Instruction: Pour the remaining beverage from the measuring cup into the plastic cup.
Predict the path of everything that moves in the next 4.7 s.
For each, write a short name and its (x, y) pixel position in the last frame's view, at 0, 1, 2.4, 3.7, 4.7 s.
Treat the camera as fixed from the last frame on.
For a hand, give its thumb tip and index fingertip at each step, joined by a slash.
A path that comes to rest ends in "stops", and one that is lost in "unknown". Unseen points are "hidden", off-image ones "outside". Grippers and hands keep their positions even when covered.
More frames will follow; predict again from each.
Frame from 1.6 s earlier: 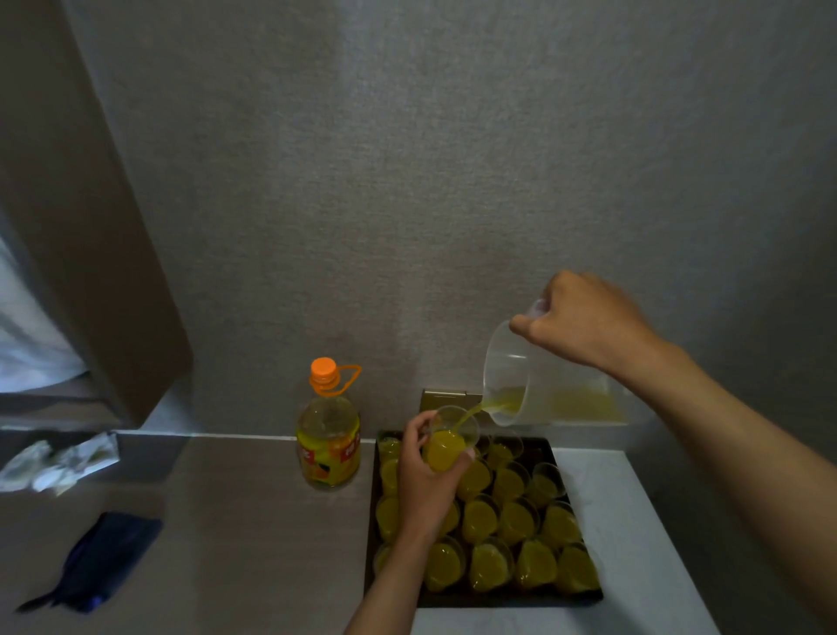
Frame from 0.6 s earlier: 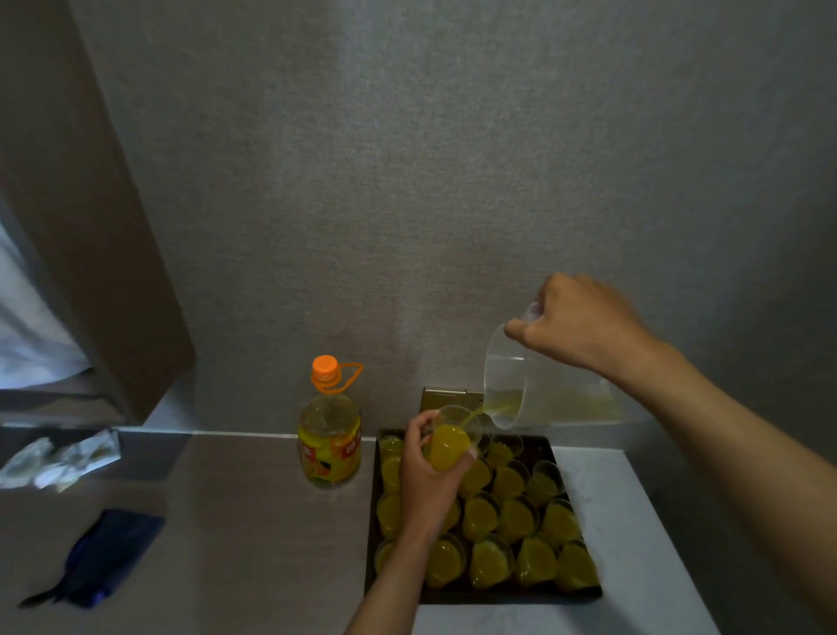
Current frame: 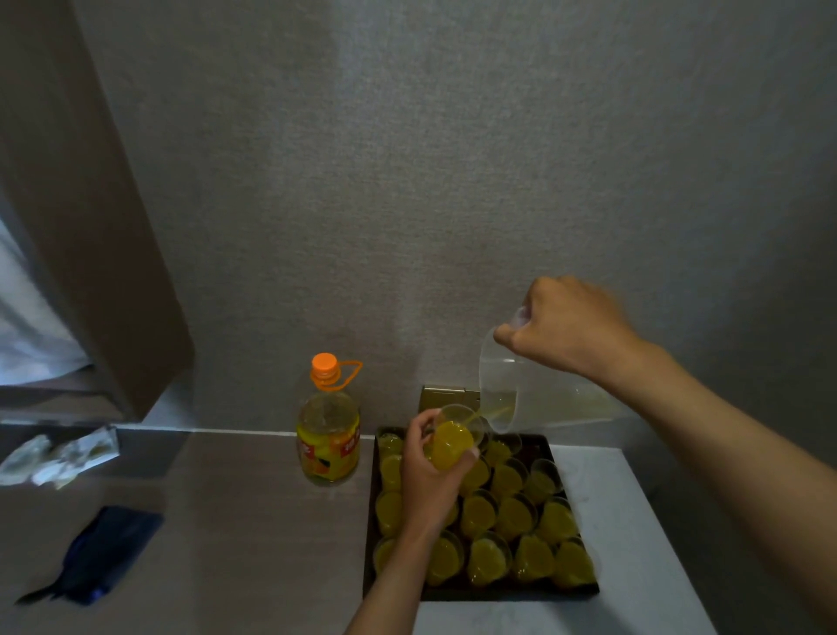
clear plastic measuring cup: (549, 380) (549, 393) (580, 411) (670, 439) (667, 440)
small plastic cup of orange drink: (455, 436) (461, 441) (477, 416) (534, 422) (532, 447)
left hand: (474, 451)/(443, 413) (483, 455)/(449, 417) (499, 430)/(468, 385) (556, 438)/(539, 410) (558, 460)/(542, 434)
right hand: (503, 321)/(539, 335) (493, 328)/(535, 341) (614, 353)/(628, 385) (726, 433)/(703, 459) (715, 446)/(706, 469)

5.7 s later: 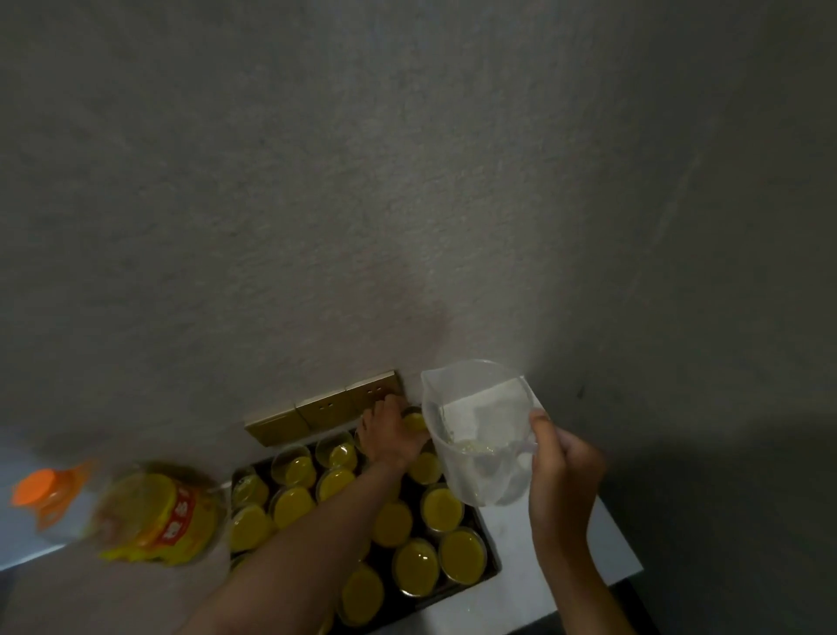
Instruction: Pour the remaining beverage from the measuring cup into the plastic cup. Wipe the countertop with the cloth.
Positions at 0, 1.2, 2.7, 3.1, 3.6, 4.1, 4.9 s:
clear plastic measuring cup: (480, 431) (216, 538) (178, 572) (133, 592) (146, 602) stops
left hand: (427, 420)/(406, 409) (182, 625)/(135, 561) outside/(114, 591) outside/(95, 599) outside outside outside
right hand: (532, 416)/(523, 465) (215, 553)/(197, 610) (144, 612)/(190, 546) outside/(97, 569) outside outside outside

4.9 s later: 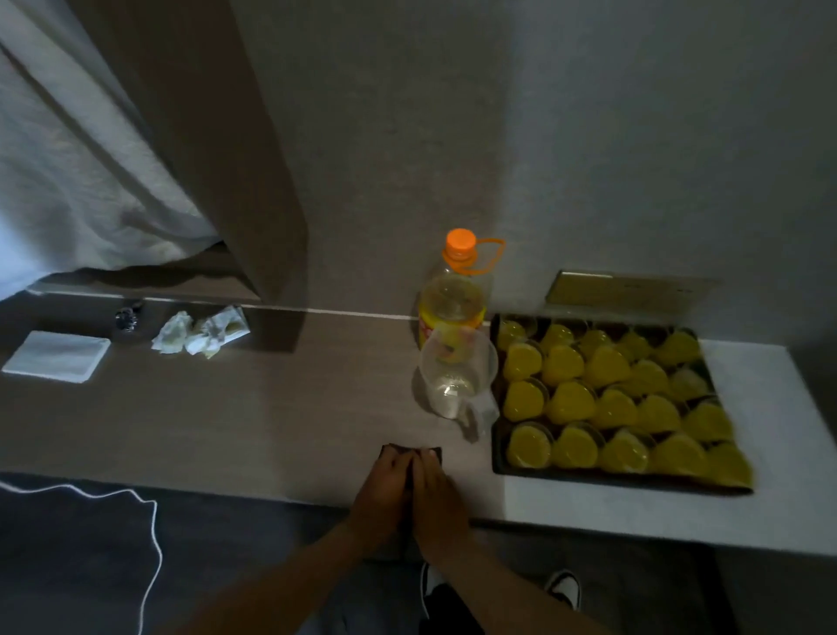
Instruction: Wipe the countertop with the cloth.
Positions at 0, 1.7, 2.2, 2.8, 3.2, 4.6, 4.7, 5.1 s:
dark blue cloth: (409, 471) (734, 524) (756, 479) (719, 406) (703, 364) (773, 388) (776, 403) (800, 466)
left hand: (417, 461)/(418, 459) (761, 581)/(753, 514) (785, 526)/(766, 476) (767, 435)/(744, 390) (738, 399)/(724, 364) (788, 428)/(800, 385) (793, 444)/(809, 400) (826, 519)/(835, 469)
right hand: (403, 557)/(411, 489) (754, 538)/(749, 514) (760, 512)/(806, 463) (707, 437)/(718, 399) (685, 396)/(702, 358) (775, 425)/(796, 381) (777, 445)/(805, 396) (810, 499)/(827, 460)

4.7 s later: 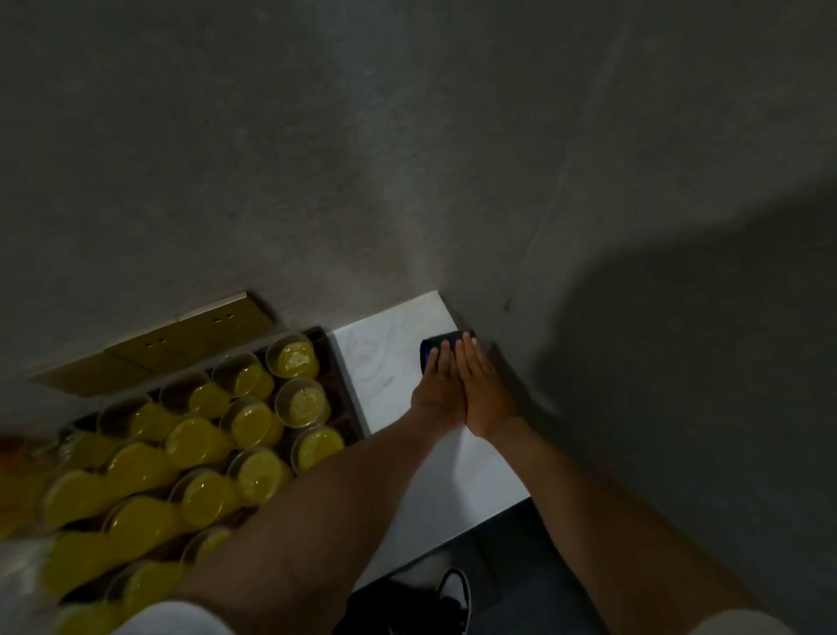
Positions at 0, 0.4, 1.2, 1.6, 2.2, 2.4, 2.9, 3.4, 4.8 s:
dark blue cloth: (446, 352) (464, 422) (419, 501) (363, 542) (272, 597) (247, 607) outside outside outside
left hand: (457, 399)/(457, 345) (479, 480)/(475, 421) (422, 575)/(413, 509) (346, 618)/(348, 547) outside/(241, 598) outside/(205, 620) outside outside (27, 519)/(52, 506)
right hand: (460, 396)/(459, 339) (475, 456)/(476, 408) (428, 539)/(436, 489) (368, 589)/(375, 534) outside/(286, 579) outside/(264, 616) outside outside (94, 526)/(73, 564)

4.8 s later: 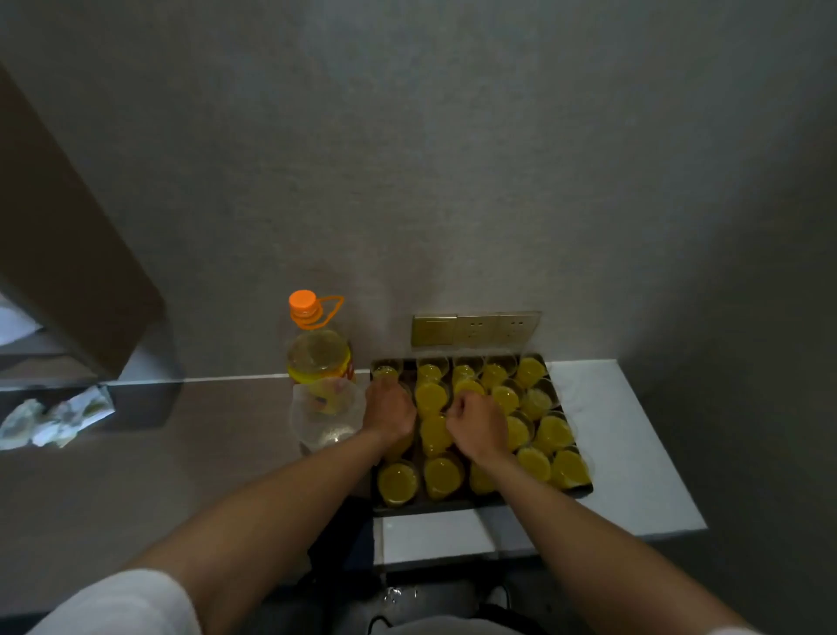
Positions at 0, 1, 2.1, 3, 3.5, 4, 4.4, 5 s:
small plastic cup of orange drink: (530, 371) (530, 371) (530, 371) (571, 370) (603, 367) (625, 363) stops
dark tray of filled cups: (473, 432) (473, 432) (473, 429) (513, 432) (549, 428) (576, 423) stops
left hand: (400, 397)/(400, 399) (368, 412)/(367, 411) (380, 430)/(375, 431) (433, 447)/(411, 435) (468, 435)/(441, 432) (487, 429)/(476, 421) (496, 430)/(478, 424) (499, 435)/(478, 426)
right hand: (460, 409)/(459, 422) (574, 395)/(580, 395) (555, 424)/(568, 416) (593, 430)/(608, 420) (621, 423)/(643, 419) (645, 419)/(662, 415) (645, 420)/(656, 412) (638, 420)/(647, 412)

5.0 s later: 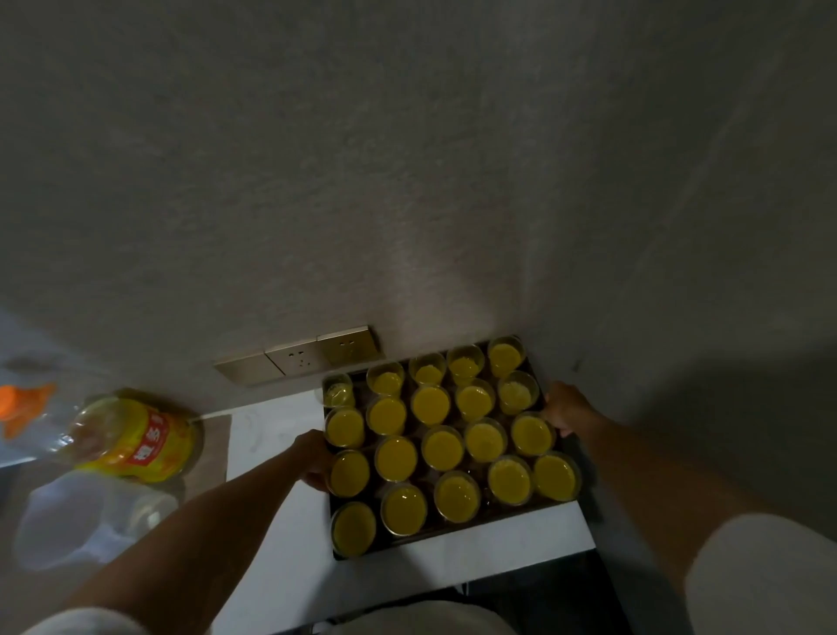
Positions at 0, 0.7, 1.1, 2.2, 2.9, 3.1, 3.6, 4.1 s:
dark blue cloth: (194, 624) (194, 624) (194, 624) (207, 585) (238, 568) (282, 543) (344, 528) (338, 481)
left hand: (350, 472)/(334, 461) (330, 458)/(327, 465) (303, 447)/(305, 454) (158, 620)/(165, 602) outside/(192, 596) (220, 625)/(234, 580) (294, 604)/(305, 552) (311, 558)/(302, 484)
right hand: (529, 418)/(547, 403) (540, 411)/(550, 410) (553, 387)/(561, 385) (218, 567)/(231, 563) (191, 616)/(210, 563) outside/(255, 580) (298, 632)/(318, 544) (306, 518)/(312, 474)

